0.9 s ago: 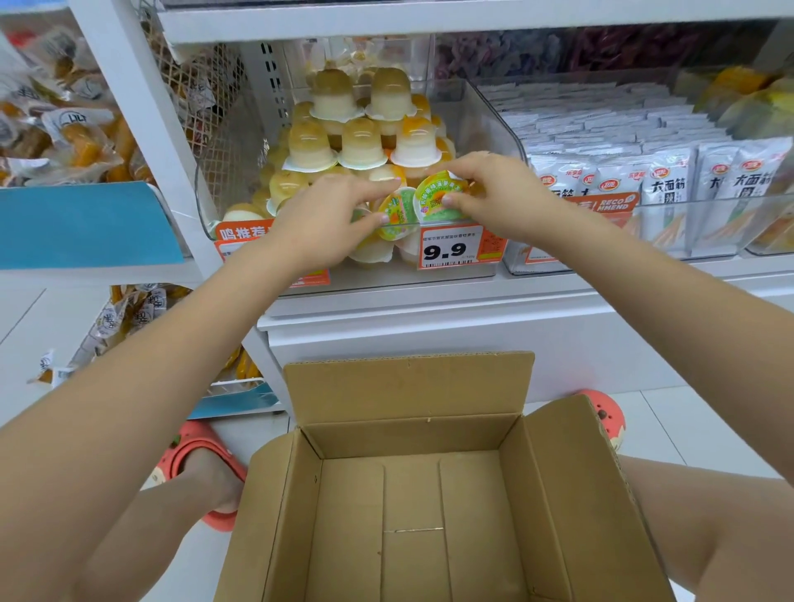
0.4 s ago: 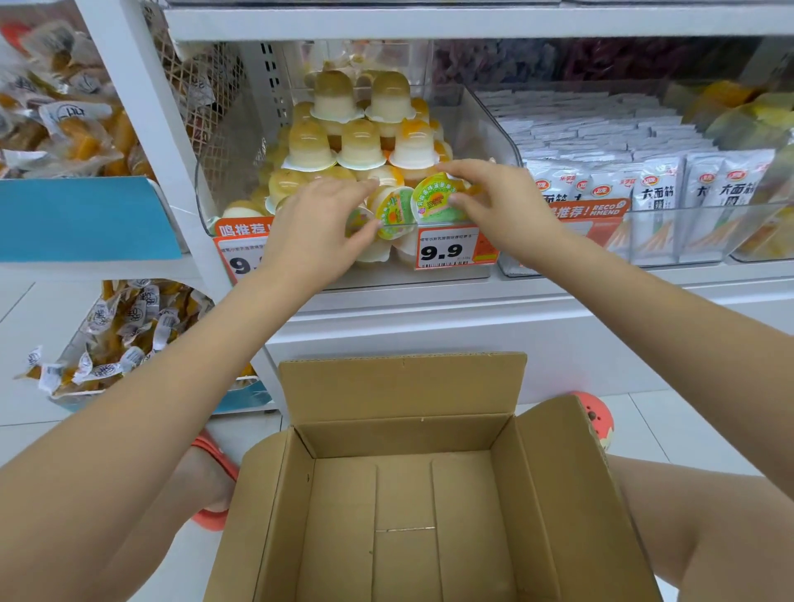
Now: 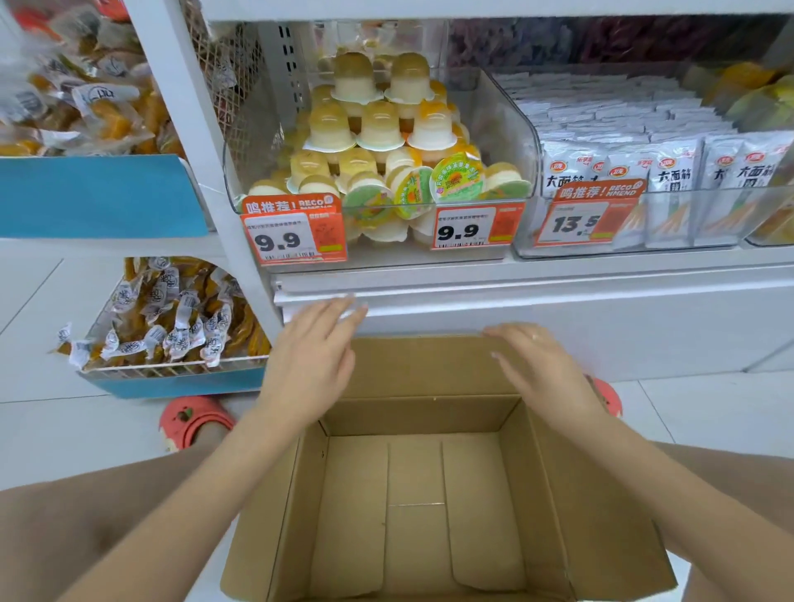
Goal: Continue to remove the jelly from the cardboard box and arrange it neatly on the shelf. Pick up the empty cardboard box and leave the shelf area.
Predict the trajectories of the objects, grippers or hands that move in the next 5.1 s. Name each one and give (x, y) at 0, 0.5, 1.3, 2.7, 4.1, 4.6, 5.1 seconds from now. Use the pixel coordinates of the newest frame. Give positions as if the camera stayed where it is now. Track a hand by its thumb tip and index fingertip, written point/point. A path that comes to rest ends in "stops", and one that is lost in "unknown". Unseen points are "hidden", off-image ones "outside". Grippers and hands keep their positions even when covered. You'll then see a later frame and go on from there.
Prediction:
open brown cardboard box: (418, 484) (418, 484) (412, 497) (536, 519) outside hidden hidden
left hand: (345, 337)/(359, 303) (315, 478)/(318, 435) (270, 485)/(227, 453) (380, 478)/(386, 415) outside unknown
right hand: (496, 348)/(482, 329) (598, 490)/(569, 468) (593, 472)/(580, 433) outside/(764, 475) outside unknown

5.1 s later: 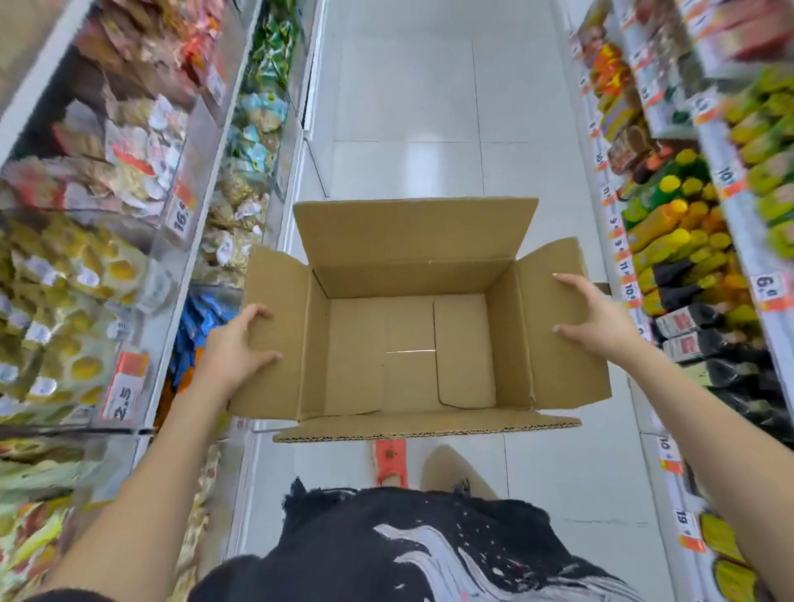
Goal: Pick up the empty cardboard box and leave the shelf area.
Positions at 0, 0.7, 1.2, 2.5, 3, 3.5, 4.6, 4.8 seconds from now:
open brown cardboard box: (413, 338) (433, 78) outside outside outside outside outside outside
left hand: (283, 353)/(272, 319) (336, 78)/(328, 52) outside outside outside outside outside outside
right hand: (553, 327)/(555, 276) (537, 79)/(539, 44) outside outside outside outside outside outside

